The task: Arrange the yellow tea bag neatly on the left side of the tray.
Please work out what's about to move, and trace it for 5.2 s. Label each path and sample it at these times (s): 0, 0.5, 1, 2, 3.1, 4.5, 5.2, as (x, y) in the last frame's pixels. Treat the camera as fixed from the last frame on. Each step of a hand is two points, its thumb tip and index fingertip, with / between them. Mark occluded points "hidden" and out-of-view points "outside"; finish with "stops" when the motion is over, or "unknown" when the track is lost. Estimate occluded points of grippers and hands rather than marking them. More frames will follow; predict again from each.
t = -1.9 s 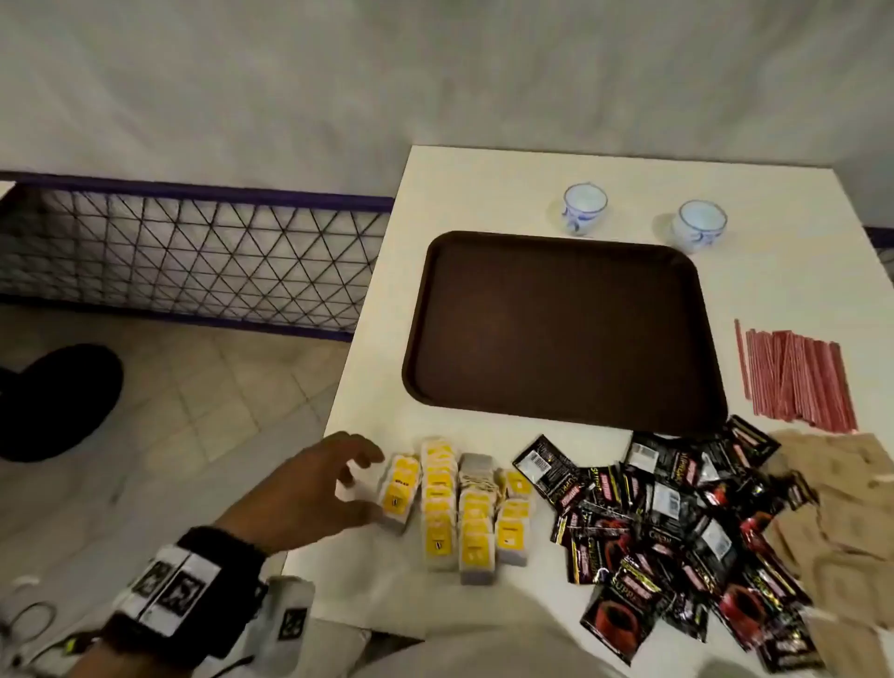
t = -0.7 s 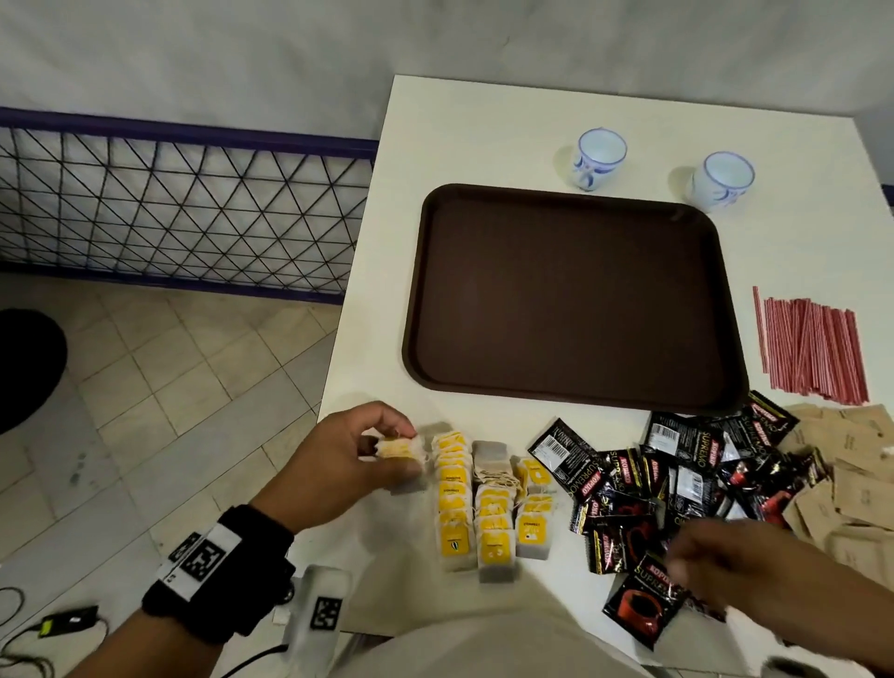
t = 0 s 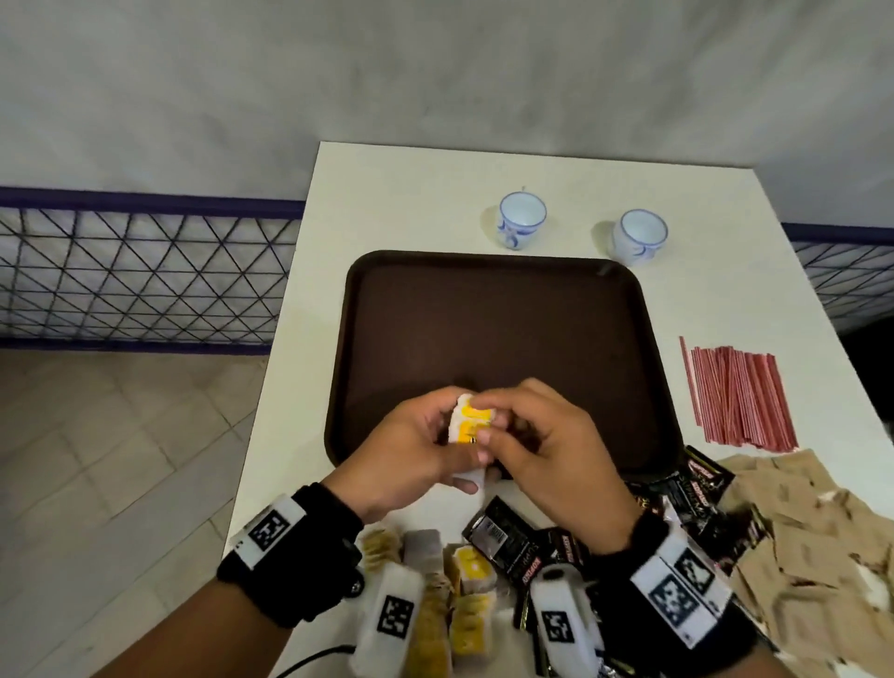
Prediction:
small stack of yellow tea bags: (471, 425) (496, 402) (423, 360) (354, 341) (366, 325) (348, 318) (348, 320)
yellow tea bag: hidden hidden (479, 336) (366, 260) (348, 235) stops
yellow tea bag: hidden hidden hidden hidden hidden (381, 287) (360, 266)
left hand: (488, 454)/(495, 420) (504, 394)/(517, 383) (424, 358)/(439, 343) (350, 341)/(366, 324) (373, 336)/(375, 309) (343, 322)/(349, 305) (343, 323)/(348, 306)
right hand: (483, 434)/(470, 408) (506, 413)/(509, 407) (491, 343)/(490, 344) (380, 252)/(378, 254) (374, 318)/(361, 299) (407, 298)/(402, 293) (382, 271)/(384, 270)

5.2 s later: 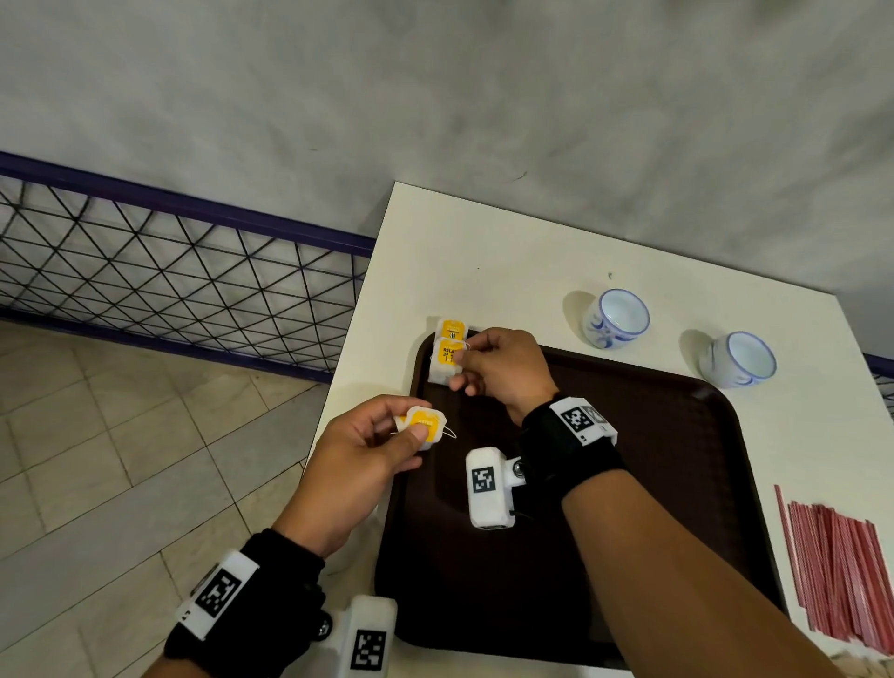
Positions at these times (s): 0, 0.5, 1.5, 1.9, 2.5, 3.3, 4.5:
small stack of yellow tea bags: (425, 425) (427, 426) (424, 404) (425, 422) (429, 432) (434, 420) (438, 378)
yellow tea bag: hidden hidden (486, 405) (473, 394) (443, 369) (445, 359) (445, 359)
left hand: (419, 428)/(428, 408) (419, 431)/(429, 406) (426, 414)/(432, 378) (423, 430)/(431, 417) (427, 432)/(430, 426) (434, 420)/(437, 409) (413, 489)/(413, 460)
right hand: (458, 356)/(462, 356) (456, 348)/(465, 350) (499, 398)/(505, 397) (480, 392)/(484, 387) (451, 367)/(459, 365) (456, 412)/(451, 404) (450, 386)/(454, 379)

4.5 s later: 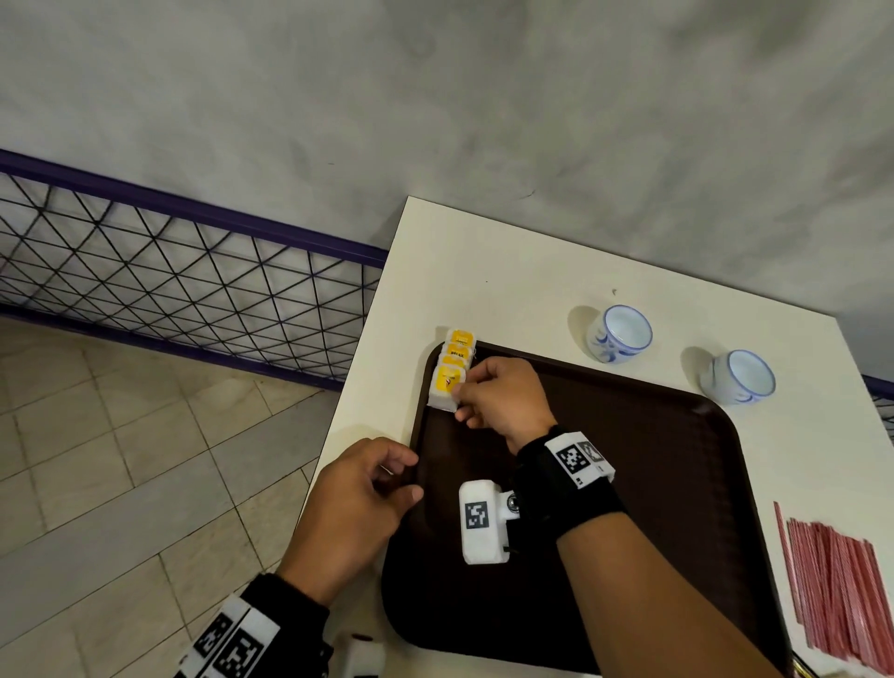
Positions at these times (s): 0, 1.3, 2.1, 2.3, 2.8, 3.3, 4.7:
stack of yellow tea bags: hidden outside (482, 607) (477, 574) (459, 511) (397, 502) (402, 498)
yellow tea bag: hidden hidden hidden hidden (503, 549) (504, 464) (439, 414)
left hand: (420, 493)/(421, 465) outside (496, 585)/(483, 583) (503, 571)/(508, 550) (465, 528)/(482, 497) (410, 499)/(422, 484) (397, 487)/(418, 470)
right hand: (458, 394)/(462, 387) outside (484, 643)/(494, 602) (490, 583)/(500, 559) (486, 530)/(490, 520) (499, 451)/(504, 449) (456, 421)/(470, 426)

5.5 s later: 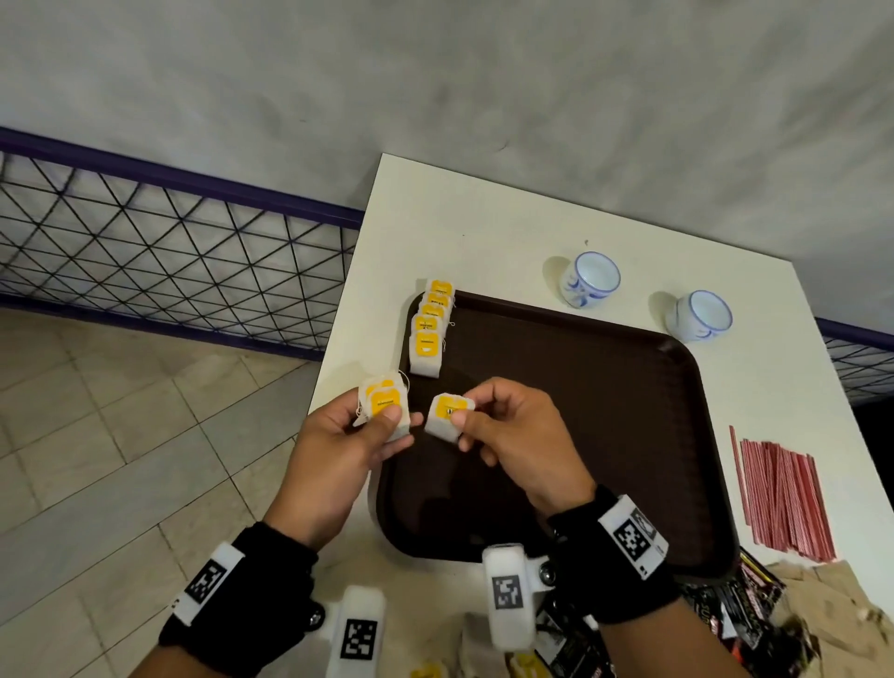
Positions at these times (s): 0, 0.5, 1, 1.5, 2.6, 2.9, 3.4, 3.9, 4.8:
stack of yellow tea bags: (386, 405) (384, 420) (384, 424) (392, 417) (376, 417) (376, 420) (379, 427) (390, 419) (395, 405)
yellow tea bag: (448, 415) (427, 369) (419, 363) (419, 352) stops
yellow tea bag: hidden hidden hidden hidden (441, 398) (426, 387) (419, 375) (418, 367) (418, 367)
left hand: (393, 410)/(401, 389) (390, 425)/(400, 408) (388, 424)/(398, 410) (397, 413)/(407, 407) (379, 415)/(388, 403) (376, 418)/(388, 405) (378, 422)/(392, 417) (398, 418)/(401, 401) (400, 422)/(406, 396)
right hand: (455, 413)/(461, 412) (433, 371)/(436, 367) (429, 363)/(438, 355) (419, 381)/(427, 382) (448, 392)/(450, 389) (430, 382)/(437, 378) (424, 369)/(433, 365) (411, 382)/(425, 388) (419, 417)/(431, 407)

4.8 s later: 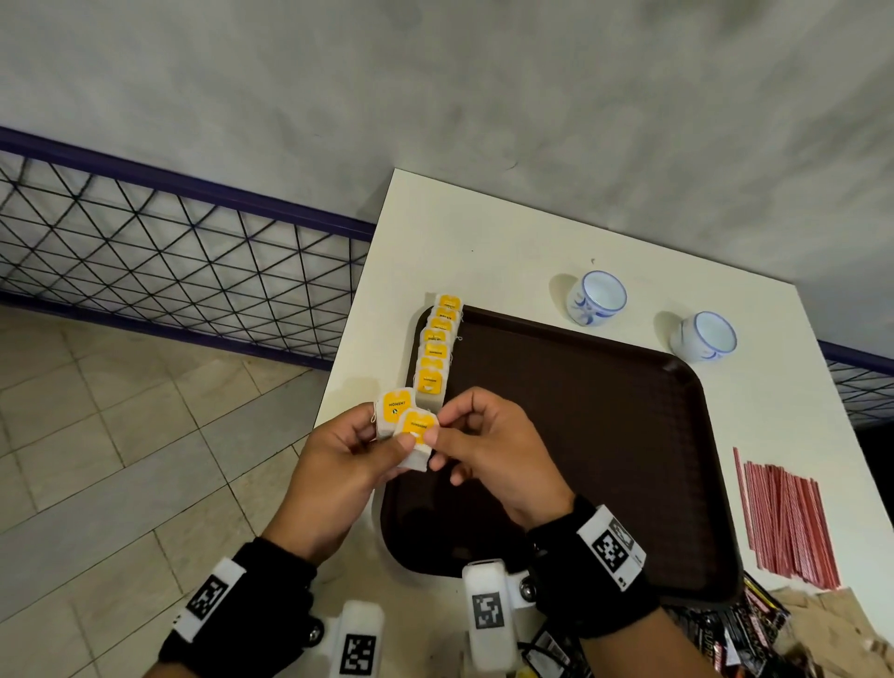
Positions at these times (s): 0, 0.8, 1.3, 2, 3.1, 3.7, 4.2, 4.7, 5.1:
stack of yellow tea bags: (402, 418) (392, 412) (371, 419) (376, 431) (372, 423) (380, 431) (389, 435) (420, 448) (433, 443)
yellow tea bag: (418, 432) (420, 433) (462, 411) (428, 404) (427, 393) (427, 393) (427, 393) (427, 393) hidden
yellow tea bag: hidden hidden hidden hidden (445, 419) (425, 425) (426, 418) (427, 409) (427, 409)
left hand: (407, 436)/(414, 410) (415, 443)/(406, 402) (381, 429)/(382, 410) (386, 433)/(391, 423) (377, 423)/(393, 416) (382, 432)/(393, 433) (388, 438)/(389, 426) (418, 463)/(416, 436) (375, 481)/(379, 461)
right hand: (426, 432)/(438, 421) (425, 437)/(430, 427) (469, 405)/(478, 406) (432, 402)/(439, 396) (456, 419)/(457, 417) (436, 424)/(436, 421) (434, 411)/(441, 407) (430, 450)/(429, 448) (438, 442)/(439, 440)

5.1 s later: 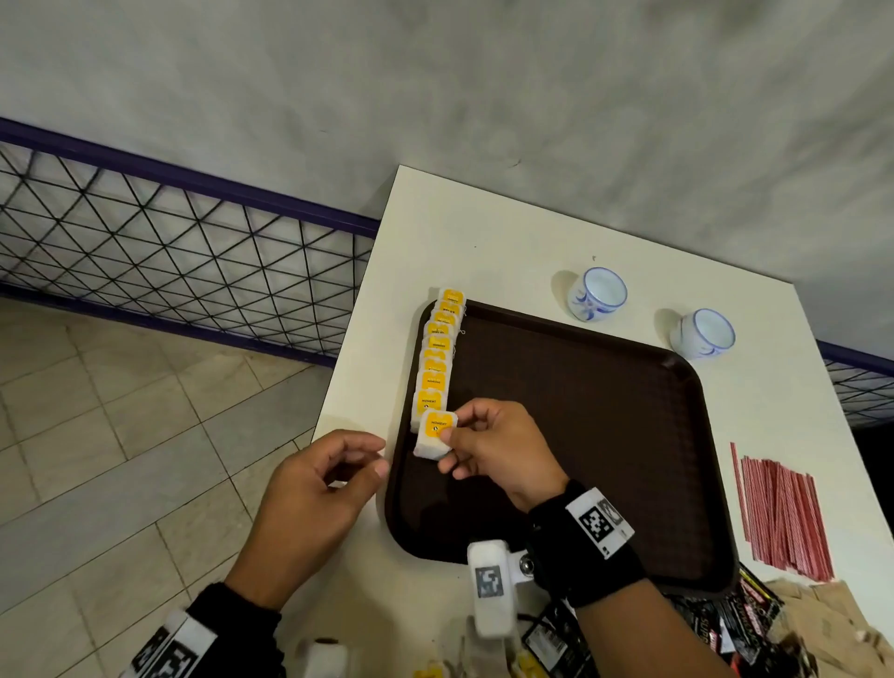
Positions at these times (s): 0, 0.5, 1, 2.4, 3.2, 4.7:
bunch of yellow tea bags: hidden outside outside (445, 506) (390, 491) (391, 477)
yellow tea bag: hidden hidden hidden (464, 540) (471, 472) (429, 431)
left hand: (380, 469)/(383, 448) (408, 628)/(413, 600) outside (469, 533)/(468, 498) (403, 500)/(417, 483) (409, 479)/(420, 476)
right hand: (441, 432)/(441, 430) (435, 420)/(455, 415) (559, 541)/(570, 544) (467, 535)/(471, 517) (479, 469)/(487, 464) (430, 477)/(436, 464)

